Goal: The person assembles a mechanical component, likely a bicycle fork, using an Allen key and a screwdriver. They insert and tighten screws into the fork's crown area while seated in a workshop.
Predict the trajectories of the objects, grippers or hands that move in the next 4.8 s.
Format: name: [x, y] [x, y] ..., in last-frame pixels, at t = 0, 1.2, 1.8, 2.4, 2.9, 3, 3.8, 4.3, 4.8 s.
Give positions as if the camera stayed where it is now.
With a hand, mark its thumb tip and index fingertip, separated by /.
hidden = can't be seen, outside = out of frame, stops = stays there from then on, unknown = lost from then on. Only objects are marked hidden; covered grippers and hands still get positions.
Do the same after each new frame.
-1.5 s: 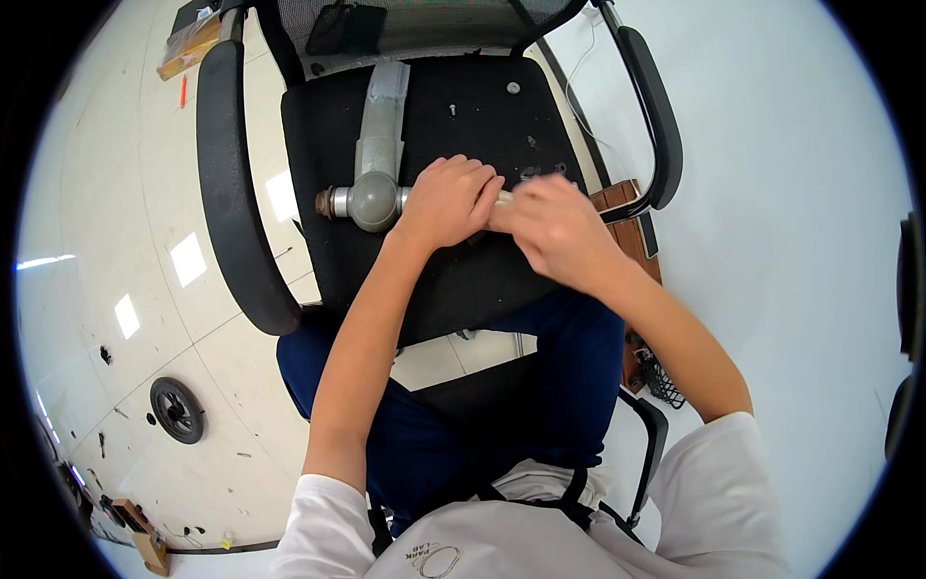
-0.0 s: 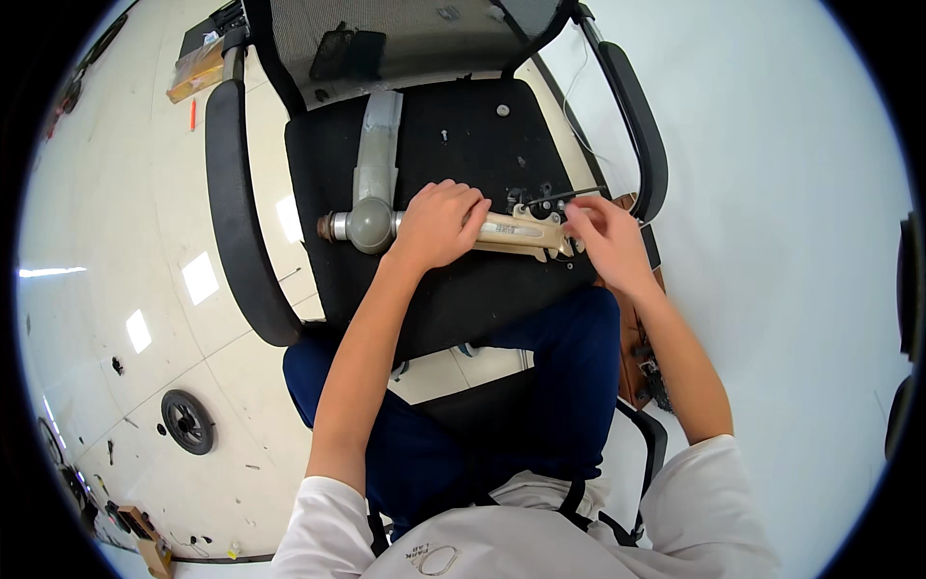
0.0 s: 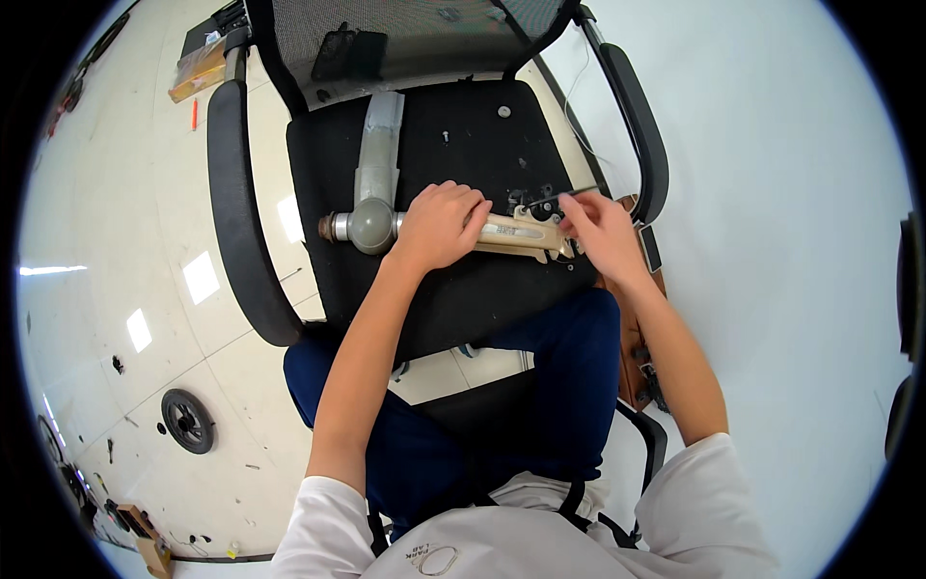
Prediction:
gold bicycle fork with gray frame stub: [443, 229] [431, 226] [429, 228] [425, 233] [433, 230] [433, 229] [477, 208] [469, 215] [482, 218]
black Allen key: [563, 195] [513, 200] [568, 253] [547, 221] [586, 228] [589, 228] [547, 187] [609, 188] [618, 192]
left hand: [483, 208]/[473, 213] [477, 205]/[468, 210] [471, 206]/[463, 210] [467, 214]/[459, 219] [477, 210]/[468, 215] [478, 209]/[469, 214] [511, 195]/[505, 198] [507, 194]/[498, 197] [524, 200]/[519, 195]
right hand: [562, 204]/[567, 205] [518, 205]/[523, 200] [550, 211]/[554, 224] [538, 223]/[550, 221] [573, 230]/[573, 214] [576, 228]/[573, 211] [539, 191]/[541, 188] [601, 187]/[598, 189] [609, 193]/[607, 195]

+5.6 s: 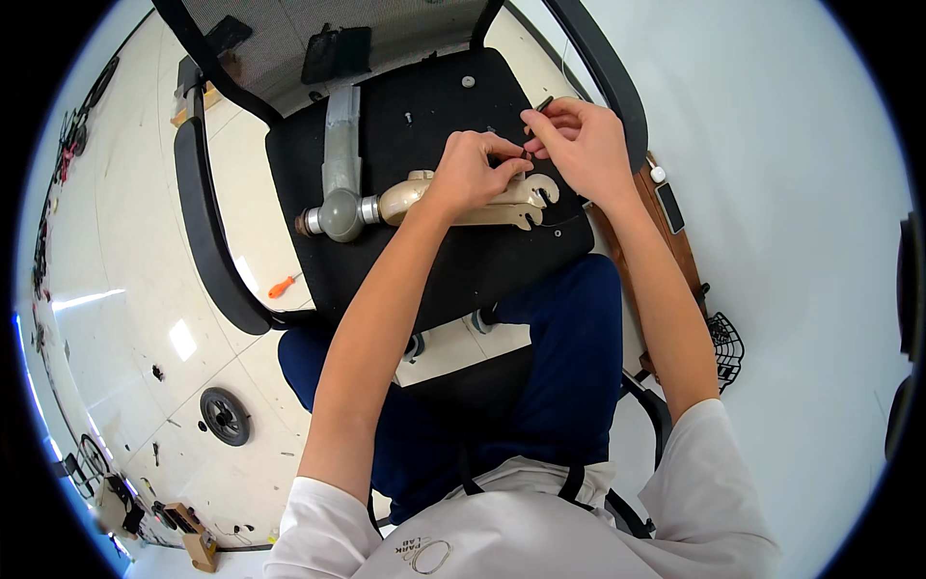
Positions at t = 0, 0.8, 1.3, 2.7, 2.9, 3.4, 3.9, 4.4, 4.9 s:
gold bicycle fork with gray frame stub: [417, 197] [411, 199] [414, 201] [407, 203] [402, 207] [383, 211] stops
black Allen key: [531, 126] [533, 128] [529, 144] [533, 139] [529, 148] [502, 130] [506, 140] [509, 150] [498, 153]
left hand: [525, 165]/[524, 155] [526, 165]/[525, 157] [531, 172]/[519, 160] [525, 166]/[525, 158] [525, 169]/[527, 159] [504, 170]/[504, 162] [504, 182]/[508, 166] [499, 178]/[503, 166] [506, 192]/[511, 177]
right hand: [526, 116]/[534, 125] [535, 125]/[525, 114] [548, 119]/[532, 118] [562, 130]/[542, 119] [569, 136]/[552, 125] [503, 114]/[496, 105] [532, 163]/[513, 154] [550, 150]/[541, 137] [533, 158]/[526, 143]

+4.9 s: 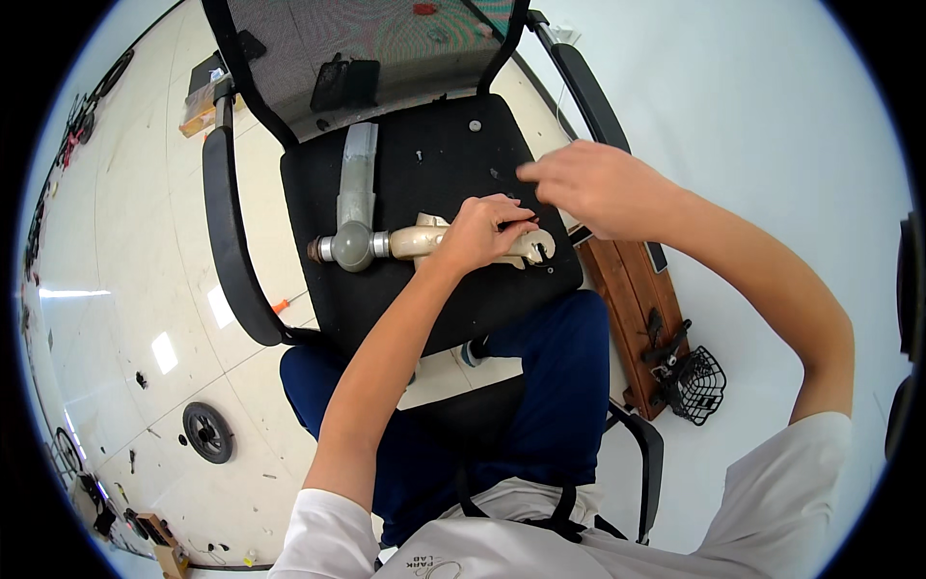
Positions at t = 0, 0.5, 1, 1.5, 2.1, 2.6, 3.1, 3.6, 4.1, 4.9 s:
gold bicycle fork with gray frame stub: [424, 239] [423, 242] [427, 239] [423, 239] [419, 241] [421, 241] [419, 242] [422, 241] [423, 240] [474, 231]
black Allen key: [538, 197] [537, 213] [549, 197] [538, 207] [539, 204] [539, 201] [534, 204] [533, 201] [536, 200] [584, 195]
left hand: [530, 227]/[534, 215] [532, 228]/[533, 213] [531, 220]/[533, 210] [531, 227]/[535, 218] [526, 227]/[528, 215] [524, 223]/[526, 212] [525, 226]/[530, 215] [525, 224]/[529, 213] [525, 224]/[529, 213] [562, 219]/[565, 209]
right hand: [563, 203]/[560, 191] [567, 220]/[553, 212] [565, 204]/[558, 196] [545, 194]/[529, 186] [565, 228]/[557, 228] [564, 207]/[551, 200] [572, 205]/[566, 203] [555, 208]/[542, 197] [549, 216]/[549, 201] [591, 190]/[592, 182]

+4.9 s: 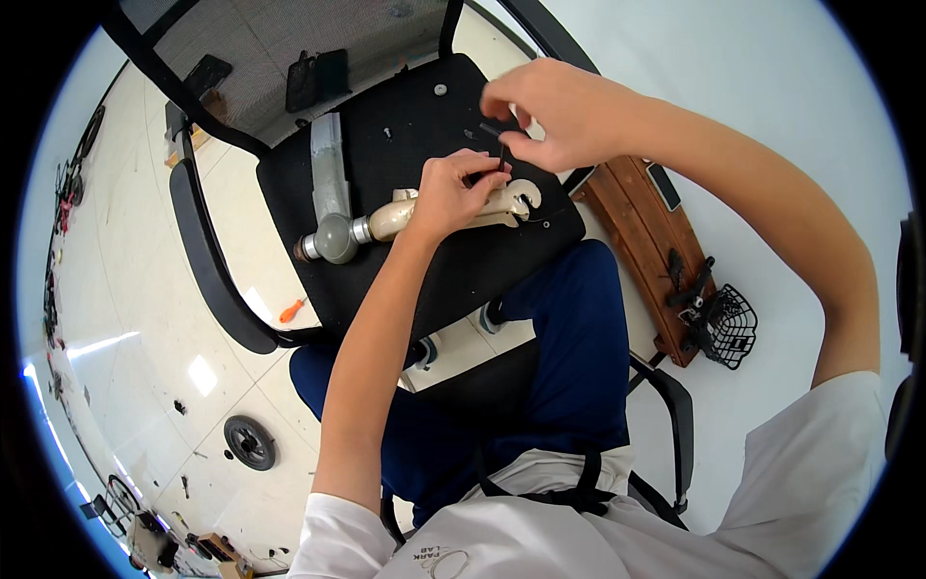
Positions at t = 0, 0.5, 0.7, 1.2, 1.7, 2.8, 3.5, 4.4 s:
gold bicycle fork with gray frame stub: [404, 214] [460, 206] [481, 203] [482, 208] [498, 198] [464, 202] [472, 219] [380, 253]
black Allen key: [503, 146] [571, 157] [576, 151] [587, 135] [575, 116] [554, 106] [566, 160] [473, 169]
left hand: [503, 178]/[505, 166] [546, 170]/[548, 157] [559, 167]/[560, 155] [568, 165]/[566, 155] [580, 155]/[570, 145] [553, 159]/[547, 154] [517, 186]/[526, 162] [434, 221]/[421, 212]
right hand: [511, 138]/[511, 128] [578, 150]/[572, 146] [590, 158]/[573, 162] [577, 150]/[575, 137] [584, 130]/[579, 124] [553, 112]/[540, 107] [558, 169]/[564, 174] [477, 138]/[469, 154]

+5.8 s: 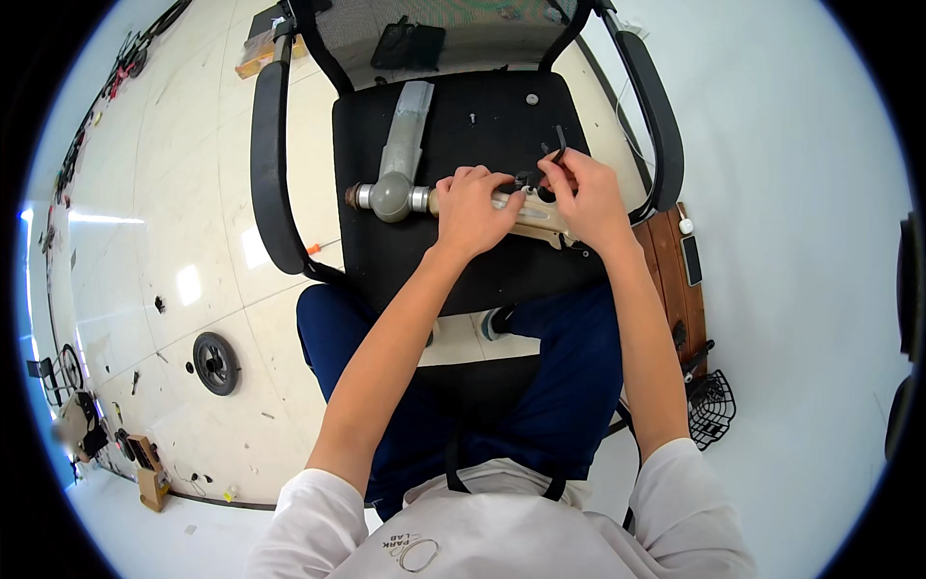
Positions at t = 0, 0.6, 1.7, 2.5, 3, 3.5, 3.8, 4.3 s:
gold bicycle fork with gray frame stub: [460, 204] [496, 197] [514, 186] [513, 184] [506, 179] [505, 178] [504, 173] [508, 179]
black Allen key: [553, 161] [584, 161] [590, 166] [593, 151] [582, 137] [583, 137] [582, 131] [583, 149]
left hand: [519, 198]/[509, 184] [584, 159]/[590, 142] [611, 118]/[588, 123] [602, 121]/[600, 114] [585, 101]/[597, 107] [590, 106]/[586, 99] [580, 92]/[584, 93] [605, 115]/[597, 111]
right hand: [552, 163]/[552, 168] [578, 161]/[574, 163] [576, 162]/[572, 159] [568, 154]/[579, 157] [570, 149]/[567, 148] [562, 145]/[576, 148] [565, 140]/[562, 138] [562, 148]/[573, 149]

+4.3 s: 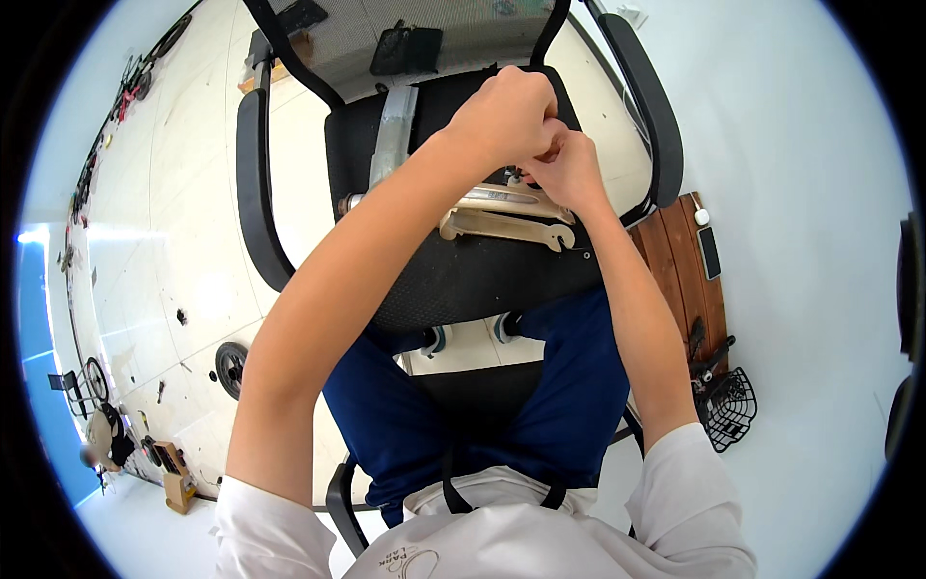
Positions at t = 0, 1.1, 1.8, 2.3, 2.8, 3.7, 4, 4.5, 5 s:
gold bicycle fork with gray frame stub: [454, 200] [443, 195] [440, 184] [445, 183] [433, 211] [379, 302] [361, 343] [404, 392] [408, 390]
black Allen key: [530, 159] [514, 139] [509, 131] [508, 134] [514, 175] [427, 337] [378, 429] [448, 499] [417, 481]
left hand: [545, 119]/[539, 114] [513, 104]/[525, 93] [514, 99]/[511, 93] [502, 93]/[510, 85] [518, 152]/[529, 141] [414, 329]/[417, 300] [434, 389]/[423, 320] [476, 418]/[454, 370] [477, 411]/[460, 372]
right hand: [511, 159]/[524, 159] [502, 153]/[517, 147] [494, 142]/[515, 142] [510, 126]/[506, 126] [512, 178]/[514, 177] [459, 354]/[433, 344] [375, 446]/[380, 411] [457, 511]/[437, 486] [440, 478]/[417, 468]

